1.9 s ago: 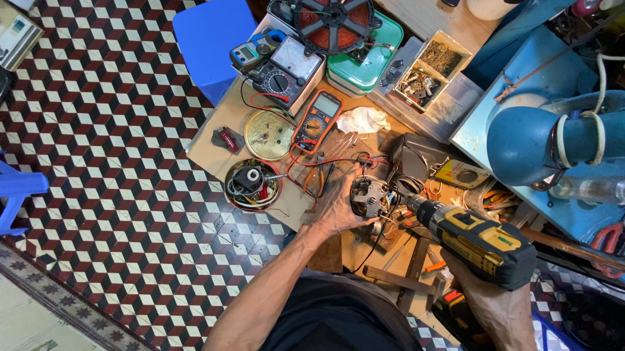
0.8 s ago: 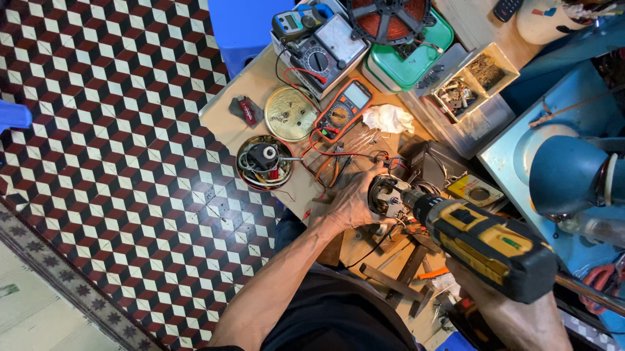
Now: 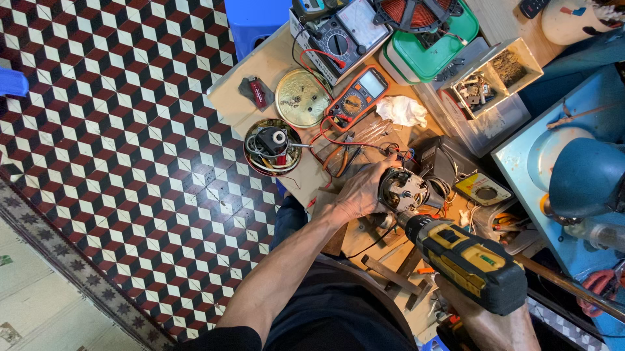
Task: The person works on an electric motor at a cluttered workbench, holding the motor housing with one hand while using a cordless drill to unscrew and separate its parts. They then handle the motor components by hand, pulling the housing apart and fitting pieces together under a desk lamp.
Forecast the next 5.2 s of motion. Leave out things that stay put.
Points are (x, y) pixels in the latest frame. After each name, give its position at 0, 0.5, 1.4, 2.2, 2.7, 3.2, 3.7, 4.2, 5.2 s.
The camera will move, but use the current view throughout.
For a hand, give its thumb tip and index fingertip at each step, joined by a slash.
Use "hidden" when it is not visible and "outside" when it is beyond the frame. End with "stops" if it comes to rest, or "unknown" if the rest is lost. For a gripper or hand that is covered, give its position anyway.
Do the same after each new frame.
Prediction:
yellow and black cordless drill: (467, 261) (463, 261) (430, 272) (464, 280) (472, 236) (474, 237) (474, 230) (479, 222) (515, 297)
left hand: (391, 200)/(394, 152) (389, 196)/(398, 162) (389, 205)/(396, 164) (385, 202)/(394, 165) (379, 199)/(399, 166) (376, 197)/(398, 167) (380, 193)/(398, 164) (380, 194)/(398, 166) (388, 212)/(393, 160)
right hand: (440, 282)/(448, 260) (438, 284)/(437, 264) (406, 283)/(407, 263) (420, 288)/(430, 264) (434, 247)/(438, 242) (434, 250)/(437, 238) (437, 242)/(441, 234) (443, 236)/(455, 224) (468, 302)/(478, 291)

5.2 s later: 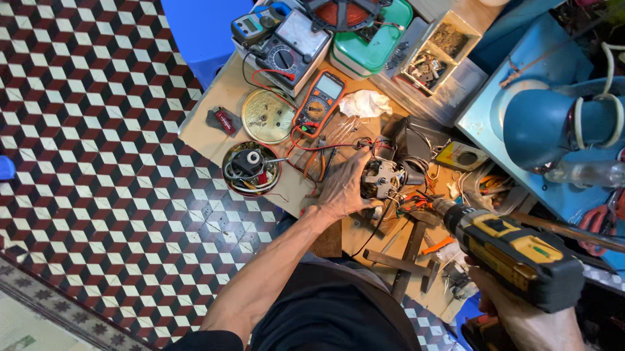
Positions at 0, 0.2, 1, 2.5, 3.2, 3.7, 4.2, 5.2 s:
yellow and black cordless drill: (513, 255) (477, 257) (460, 250) (450, 266) (441, 242) stops
electric motor with metal bracket and shaft: (382, 179) (375, 179) (373, 177) (357, 168) (372, 136) (396, 132) (380, 134) (362, 176)
left hand: (378, 203)/(368, 152) (380, 204)/(367, 153) (378, 198)/(367, 153) (359, 189)/(359, 145) (382, 156)/(365, 118) (409, 148)/(406, 127) (393, 128)/(383, 131) (366, 171)/(355, 176)
right hand: (471, 272)/(478, 259) (444, 270)/(448, 266) (429, 265)/(430, 262) (433, 261)/(435, 252) (355, 208)/(361, 201) (332, 192)/(333, 186) (357, 204)/(370, 191) (372, 221)/(353, 228)

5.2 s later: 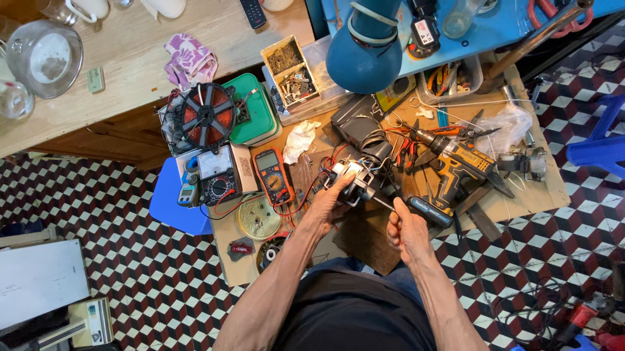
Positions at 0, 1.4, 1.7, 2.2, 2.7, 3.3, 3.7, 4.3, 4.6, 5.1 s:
electric motor with metal bracket and shaft: (353, 181) (359, 185) (362, 185) (363, 182) (364, 183) (343, 161) (332, 155) (336, 157) (338, 160) (342, 164)
left hand: (349, 178)/(352, 185) (351, 183)/(355, 191) (349, 182)/(355, 187) (348, 180)/(357, 187) (353, 184)/(355, 190) (346, 161)/(341, 163) (339, 160)/(324, 154) (329, 154)/(327, 166) (325, 155)/(330, 164) (329, 158)/(337, 167)
right hand: (398, 201)/(393, 219) (404, 206)/(400, 223) (401, 209)/(395, 219) (403, 202)/(403, 223) (407, 206)/(401, 221) (381, 191)/(369, 205) (410, 214)/(402, 215) (377, 194)/(373, 195) (377, 193)/(372, 201) (388, 184)/(386, 209)

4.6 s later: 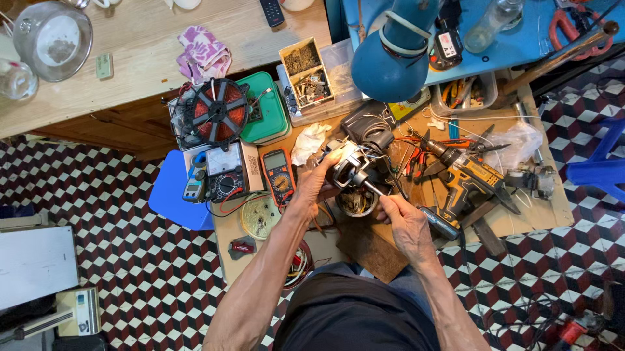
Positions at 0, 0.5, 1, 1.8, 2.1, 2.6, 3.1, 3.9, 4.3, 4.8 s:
yellow and black cordless drill: (469, 173) (469, 173) (469, 173) (469, 173) (469, 173) (469, 173) (468, 177) (563, 221) (491, 150) (423, 161)
electric motor with metal bracket and shaft: (347, 165) (351, 169) (352, 169) (355, 170) (356, 170) (349, 165) (351, 172) (366, 194) (363, 191) (366, 188)
left hand: (335, 159)/(338, 168) (339, 162)/(344, 171) (338, 159)/(345, 171) (336, 161)/(346, 166) (324, 154)/(343, 164) (353, 167)/(348, 161) (366, 189)/(337, 158) (370, 212)/(350, 178) (384, 208)/(335, 185) (388, 196)/(340, 184)
right hand: (385, 200)/(379, 208) (396, 192)/(393, 217) (390, 197)/(388, 202) (389, 210)/(391, 205) (390, 212)/(384, 213) (386, 206)/(373, 210) (449, 193)/(470, 195) (541, 238)/(528, 207) (474, 182)/(468, 171) (423, 184)/(410, 164)

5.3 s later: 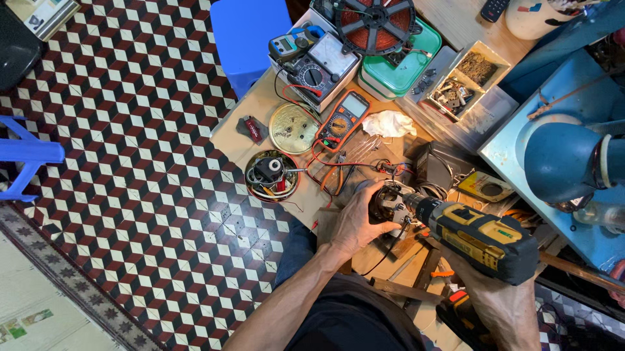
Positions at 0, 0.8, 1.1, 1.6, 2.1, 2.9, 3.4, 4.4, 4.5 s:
yellow and black cordless drill: (477, 238) (462, 215) (463, 217) (464, 221) (467, 233) (489, 302) (478, 290) (463, 267) (467, 268)
left hand: (398, 228)/(380, 181) (400, 225)/(385, 177) (386, 200)/(390, 177) (384, 189)/(391, 180) (379, 190)/(383, 183) (373, 190)/(382, 180) (374, 190)/(380, 181) (373, 188)/(377, 180) (376, 180)/(376, 172)
right hand: (447, 259)/(440, 237) (428, 239)/(433, 212) (432, 234)/(439, 215) (426, 243)/(433, 222) (434, 255)/(439, 232) (447, 308)/(459, 292) (440, 293)/(455, 281) (425, 280)/(426, 263) (427, 278)/(439, 259)

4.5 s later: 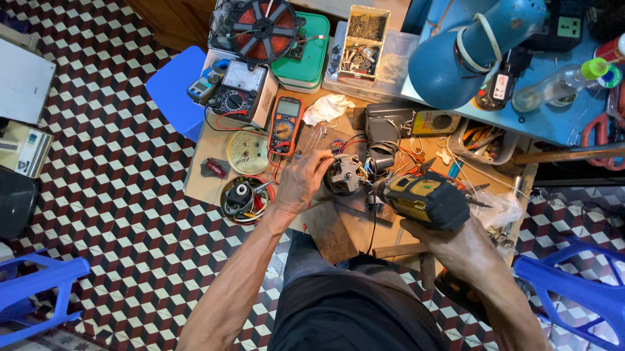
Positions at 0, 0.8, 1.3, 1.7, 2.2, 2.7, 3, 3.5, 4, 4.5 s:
yellow and black cordless drill: (427, 200) (443, 203) (436, 205) (427, 205) (427, 201) (453, 182) (432, 169) (431, 169) (435, 156) (449, 159)
dark brown wooden block: (329, 233) (335, 231) (349, 216) stops
left hand: (331, 162)/(327, 154) (343, 266)/(335, 263) (370, 241)/(364, 238) (362, 179)/(364, 171) (357, 194)/(363, 194) (367, 182)/(371, 179) (367, 182)/(372, 181) (369, 182)/(374, 182) (376, 180)/(382, 181) (319, 172)/(335, 182)
right hand: (405, 226)/(412, 204) (418, 227)/(431, 222) (414, 230)/(421, 214) (401, 229)/(409, 207) (407, 225)/(412, 219) (422, 207)/(428, 186) (404, 194)/(410, 174) (404, 195)/(409, 168) (408, 186)/(412, 165) (425, 187)/(431, 171)

